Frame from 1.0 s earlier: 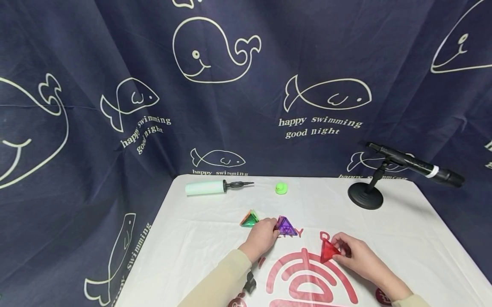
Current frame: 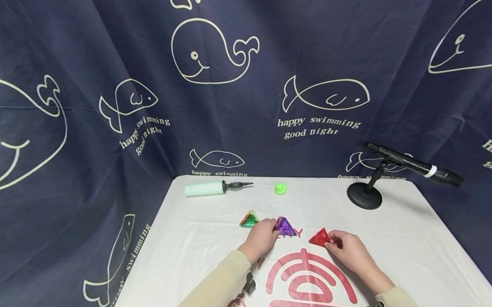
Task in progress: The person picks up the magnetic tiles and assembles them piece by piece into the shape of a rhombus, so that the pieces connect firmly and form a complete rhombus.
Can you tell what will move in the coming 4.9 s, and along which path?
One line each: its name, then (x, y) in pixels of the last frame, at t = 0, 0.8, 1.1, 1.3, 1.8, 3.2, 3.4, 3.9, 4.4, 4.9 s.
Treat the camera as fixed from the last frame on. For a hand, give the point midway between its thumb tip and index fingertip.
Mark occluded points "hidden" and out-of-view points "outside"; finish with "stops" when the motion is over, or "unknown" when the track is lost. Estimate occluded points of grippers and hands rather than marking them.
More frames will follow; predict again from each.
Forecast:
red triangular magnetic tile: (320, 238) (308, 232) (303, 229) (301, 228) (296, 225) (292, 224) stops
right hand: (332, 245) (320, 241) (312, 238) (309, 238) (303, 234) (299, 234) stops

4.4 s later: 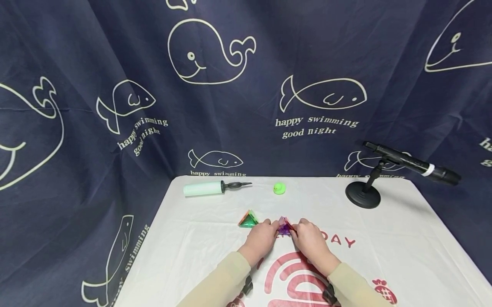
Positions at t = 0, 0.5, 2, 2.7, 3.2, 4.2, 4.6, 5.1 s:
green and orange magnetic tile pyramid: (248, 220) (248, 220) (248, 220) (249, 220) (247, 223) (250, 223) (254, 224) (260, 224)
left hand: (282, 231) (281, 230) (247, 210) (250, 215) (246, 222) (250, 223) (254, 223) (259, 223)
right hand: (297, 233) (297, 232) (289, 221) (294, 221) (303, 226) (298, 226) (293, 225) (288, 225)

